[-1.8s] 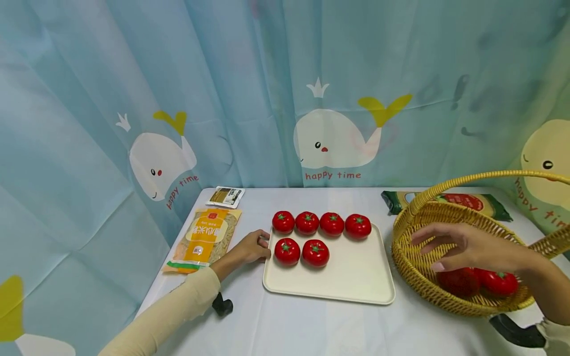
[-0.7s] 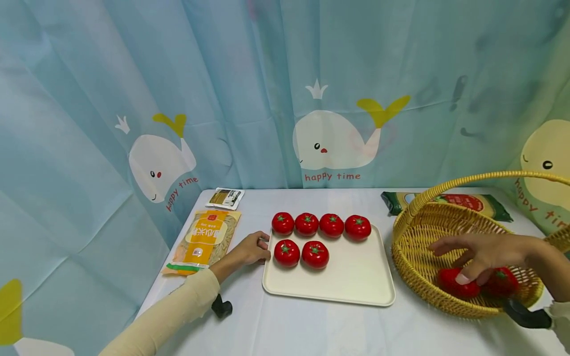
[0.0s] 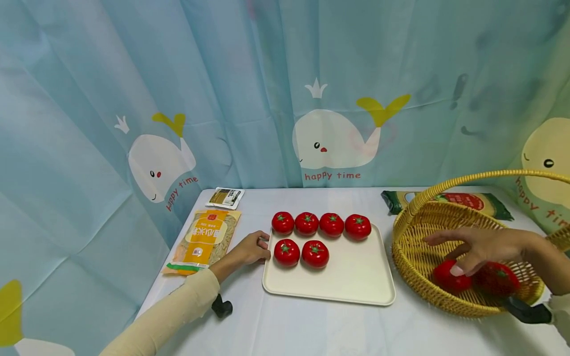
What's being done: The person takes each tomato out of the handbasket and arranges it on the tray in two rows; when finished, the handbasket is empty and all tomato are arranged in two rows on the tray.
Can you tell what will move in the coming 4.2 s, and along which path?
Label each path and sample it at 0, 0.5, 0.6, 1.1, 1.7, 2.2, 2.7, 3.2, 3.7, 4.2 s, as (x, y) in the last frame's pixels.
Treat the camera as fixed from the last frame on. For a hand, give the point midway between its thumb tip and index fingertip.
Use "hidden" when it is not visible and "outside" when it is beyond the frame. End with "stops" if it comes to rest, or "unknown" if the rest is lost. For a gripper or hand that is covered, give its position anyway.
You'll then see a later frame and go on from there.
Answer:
red tomato: (452, 276) (425, 256) (427, 259) (435, 265) (434, 264) (433, 266) (434, 266) (434, 257) (437, 252) (437, 258)
right hand: (449, 254) (441, 231) (441, 232) (440, 245) (438, 257) (438, 260) (438, 262) (441, 252) (445, 244) (445, 249)

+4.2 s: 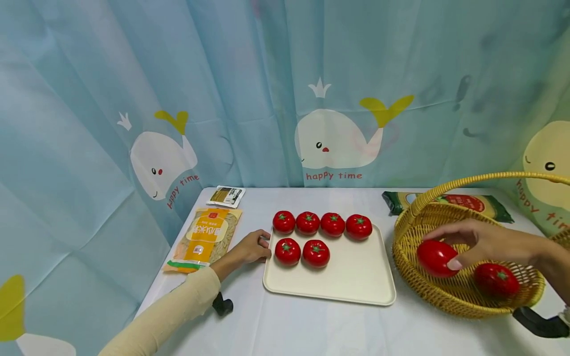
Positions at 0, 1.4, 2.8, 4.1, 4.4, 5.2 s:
red tomato: (438, 258) (376, 260) (357, 264) (350, 262) (348, 262) (347, 257)
right hand: (447, 250) (382, 259) (362, 263) (355, 257) stops

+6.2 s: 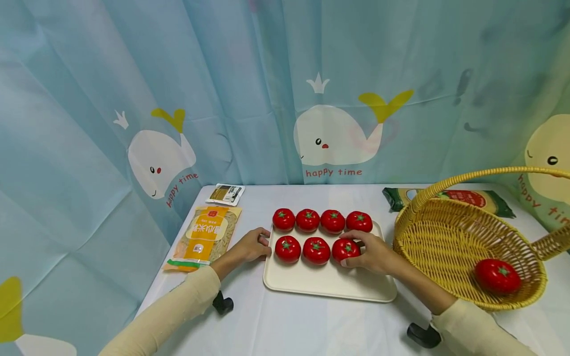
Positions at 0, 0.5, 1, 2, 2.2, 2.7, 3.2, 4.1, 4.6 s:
red tomato: (498, 276) (498, 276) (498, 276) (498, 276) (498, 276) (498, 276) (489, 271) (461, 247) (466, 247)
right hand: (352, 251) (352, 252) (353, 250) (408, 265) (434, 261) (480, 250) (484, 255) (467, 237) (468, 236)

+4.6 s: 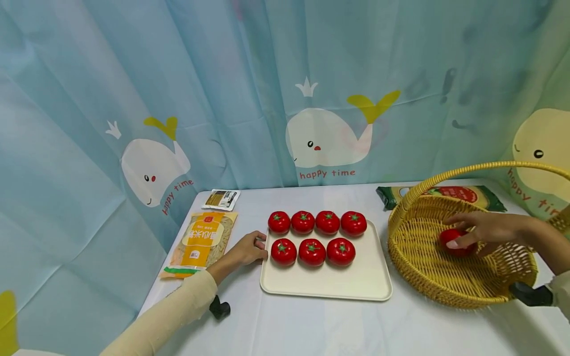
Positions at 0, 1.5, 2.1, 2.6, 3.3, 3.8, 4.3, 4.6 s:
red tomato: (458, 242) (443, 244) (440, 235) (438, 232) (436, 235) (436, 235) (433, 238) (433, 238)
right hand: (460, 232) (446, 240) (442, 234) (441, 227) (440, 229) (440, 228) (438, 232) (439, 234)

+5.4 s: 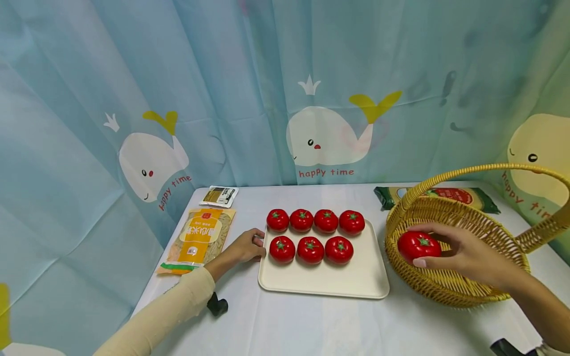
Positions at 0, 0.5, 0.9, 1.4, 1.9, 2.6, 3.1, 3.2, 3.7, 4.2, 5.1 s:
red tomato: (419, 247) (395, 249) (379, 250) (369, 249) (366, 251) (361, 256) stops
right hand: (423, 245) (399, 246) (384, 248) (373, 247) (369, 250) (366, 255) (368, 254) (368, 254) (370, 250) (371, 248) (374, 256)

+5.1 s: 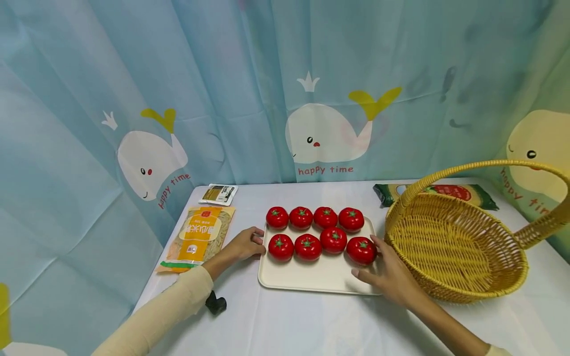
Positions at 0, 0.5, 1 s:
left hand: (277, 243) (261, 240) (244, 231)
right hand: (373, 253) (386, 266) (408, 262)

